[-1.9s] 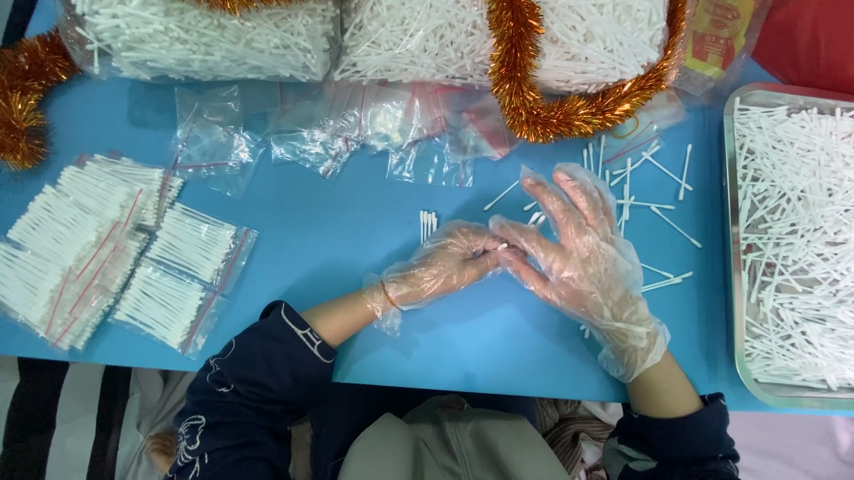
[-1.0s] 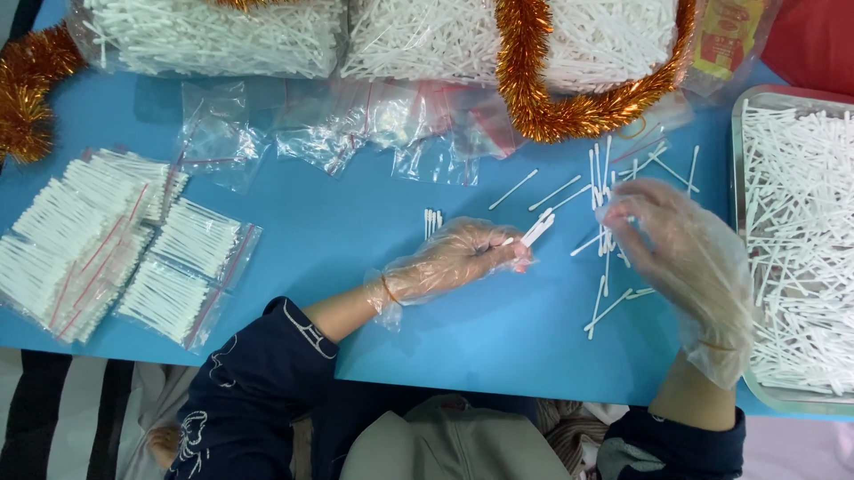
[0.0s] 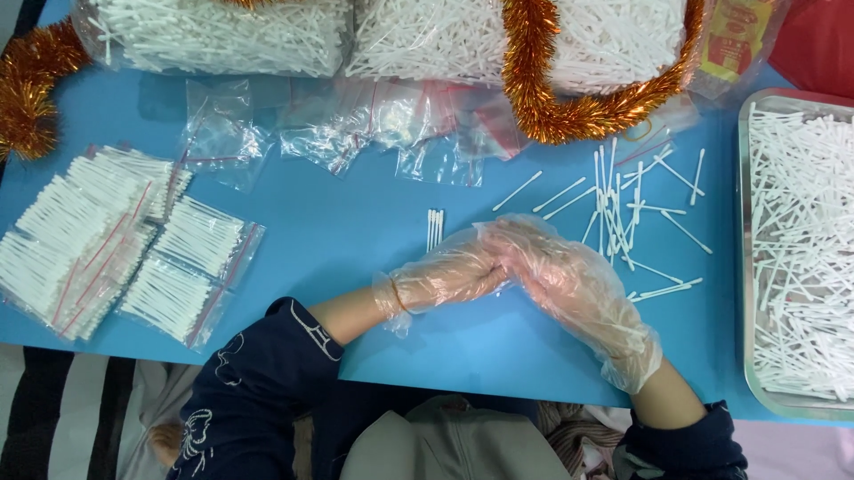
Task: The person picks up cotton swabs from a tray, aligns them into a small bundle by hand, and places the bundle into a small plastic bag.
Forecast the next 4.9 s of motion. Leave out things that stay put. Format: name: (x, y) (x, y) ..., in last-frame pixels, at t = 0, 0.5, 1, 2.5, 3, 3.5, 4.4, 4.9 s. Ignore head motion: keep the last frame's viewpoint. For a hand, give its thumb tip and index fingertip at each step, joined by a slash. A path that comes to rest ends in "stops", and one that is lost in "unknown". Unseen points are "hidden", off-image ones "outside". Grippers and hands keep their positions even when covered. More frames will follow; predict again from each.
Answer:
left hand: (523, 268)/(522, 266) (494, 280)/(507, 260) (423, 260)/(438, 201) (560, 216)/(541, 164) (564, 191)/(556, 191) (574, 202)/(548, 207) (577, 223)/(576, 236) (572, 238)/(583, 217)
right hand: (502, 261)/(498, 229) (501, 284)/(472, 277) (448, 295)/(421, 278) (610, 186)/(638, 182) (606, 193)/(613, 199) (639, 185)/(636, 197) (578, 214)/(574, 197) (570, 222)/(561, 204)

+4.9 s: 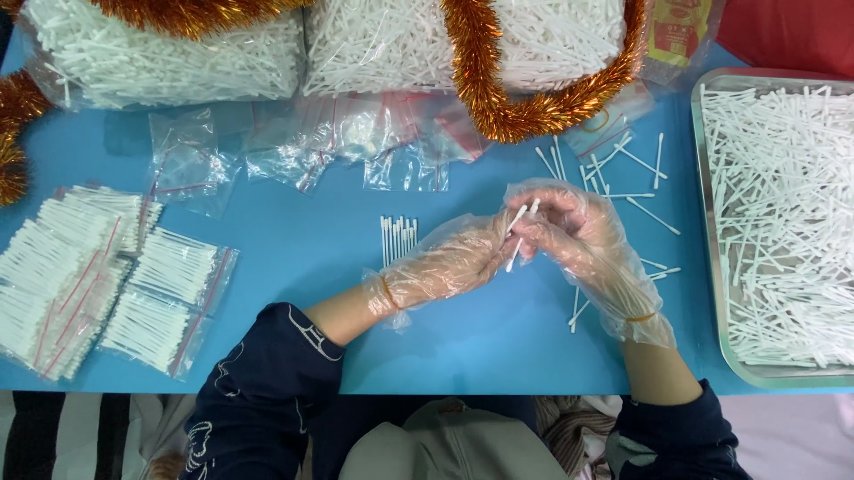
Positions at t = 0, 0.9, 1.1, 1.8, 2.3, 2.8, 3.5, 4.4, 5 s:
small bunch of cotton swabs: (518, 231) (503, 234) (506, 219) (506, 197) (491, 187) (503, 208) (511, 230) (508, 240) (457, 263)
left hand: (525, 237)/(537, 215) (496, 197)/(525, 191) (507, 210)/(533, 189) (507, 215)/(515, 227) (512, 207)/(521, 221) (510, 222)/(540, 215) (523, 237)/(499, 268) (525, 264)/(517, 271) (488, 248)/(481, 240)
right hand: (517, 222)/(508, 205) (518, 226)/(511, 237) (499, 234)/(496, 244) (538, 234)/(535, 218) (522, 232)/(534, 223) (572, 209)/(576, 199) (518, 241)/(526, 171) (508, 242)/(501, 207) (488, 249)/(471, 228)

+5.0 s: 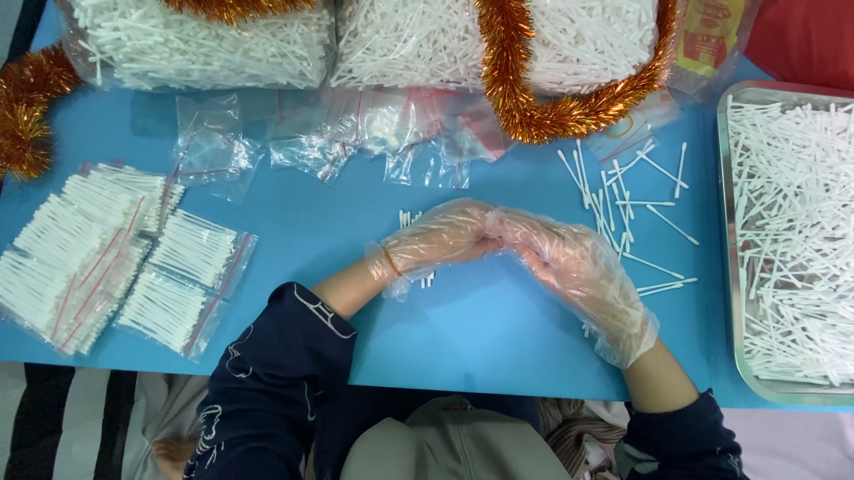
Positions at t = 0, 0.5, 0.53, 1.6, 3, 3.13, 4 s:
aligned bundle of white cotton swabs: (412, 224) (412, 224) (412, 224) (416, 251) (413, 230) stops
small bunch of cotton swabs: (486, 259) (444, 275) (437, 274) hidden hidden hidden hidden
left hand: (510, 248)/(503, 240) (449, 279)/(432, 274) (442, 274)/(426, 271) (392, 286)/(385, 236) (587, 202)/(589, 209) (591, 200)/(588, 206) (626, 222)/(630, 199)
right hand: (514, 248)/(500, 226) (450, 252)/(440, 240) (440, 254)/(429, 241) (414, 273)/(402, 231) (596, 229)/(617, 221) (587, 237)/(603, 241) (635, 212)/(604, 208)

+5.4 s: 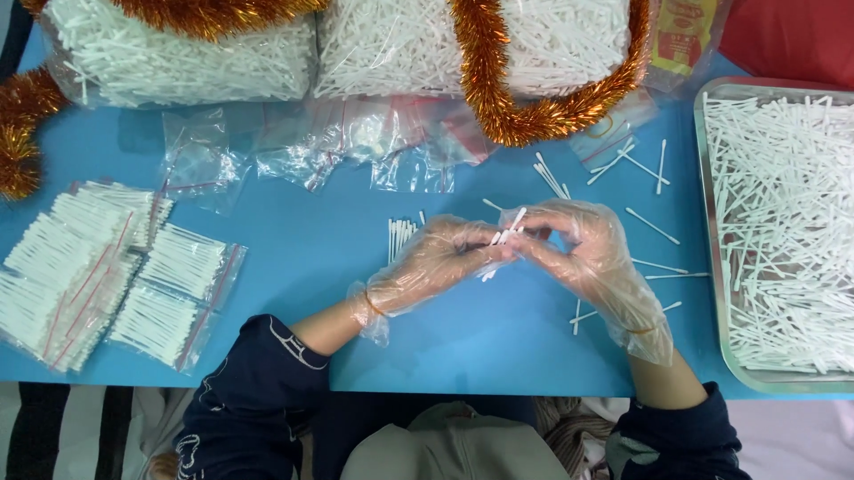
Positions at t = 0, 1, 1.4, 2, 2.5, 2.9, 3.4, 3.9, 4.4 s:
aligned bundle of white cotton swabs: (402, 237) (402, 237) (402, 237) (402, 237) (402, 237) (402, 237) (402, 237) (402, 237) (394, 260)
small bunch of cotton swabs: (503, 241) (457, 231) (466, 230) (479, 227) (484, 243) (464, 253) (441, 265) (417, 276) hidden
left hand: (512, 253)/(516, 254) (463, 215)/(484, 220) (475, 232)/(485, 236) (480, 242)/(498, 233) (493, 258)/(506, 245) (476, 254)/(482, 250) (466, 258)/(463, 260) (404, 282)/(406, 264) (364, 278)/(359, 248)
right hand: (505, 243)/(510, 230) (506, 285)/(504, 269) (490, 268)/(493, 253) (543, 223)/(549, 190) (484, 254)/(478, 219) (485, 255)/(469, 230) (476, 258)/(455, 240) (425, 255)/(411, 242) (372, 244)/(357, 234)

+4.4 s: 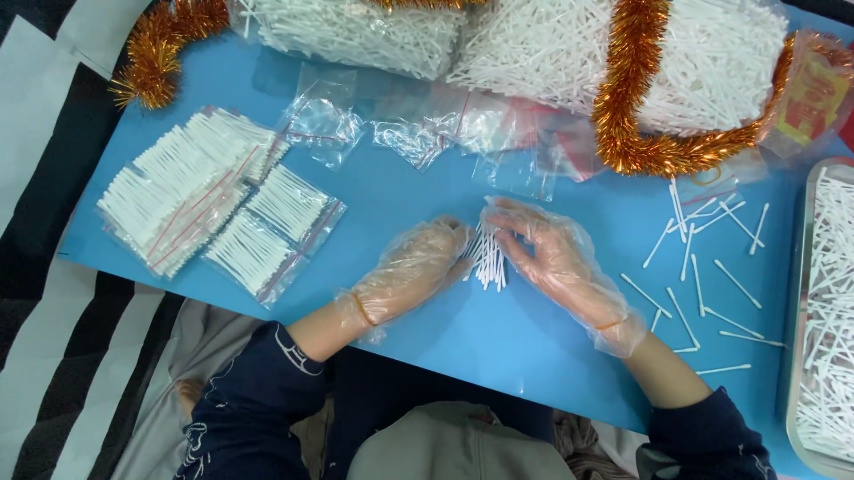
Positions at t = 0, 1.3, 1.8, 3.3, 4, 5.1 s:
small clear zip bag: hidden hidden hidden (438, 117) (498, 191) hidden
left hand: (474, 262)/(469, 234) (443, 147)/(435, 125) (421, 162)/(430, 145) (454, 158)/(445, 155) (502, 270)/(542, 204) (504, 270)/(512, 199)
right hand: (495, 232)/(483, 219) (453, 152)/(458, 111) (452, 143)/(454, 132) (465, 144)/(454, 131) (495, 232)/(499, 245) (494, 252)/(489, 226)

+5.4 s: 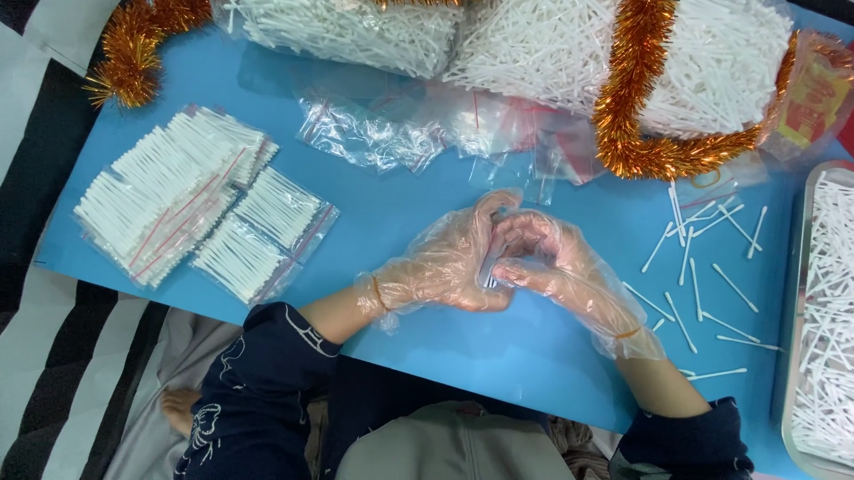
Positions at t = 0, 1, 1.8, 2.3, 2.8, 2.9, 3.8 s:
small clear zip bag: hidden hidden hidden (514, 236) (515, 226) (514, 217) (418, 207)
left hand: (508, 292)/(515, 205) (510, 289)/(521, 223) (529, 284)/(512, 237) (517, 257)/(510, 240) (501, 246)/(497, 245) (498, 239)/(486, 246) (488, 268)/(481, 261)
right hand: (491, 271)/(489, 236) (492, 254)/(488, 243) (504, 236)/(512, 241) (518, 236)/(522, 249) (510, 245)/(533, 248) (518, 242)/(535, 243) (514, 275)/(512, 260)

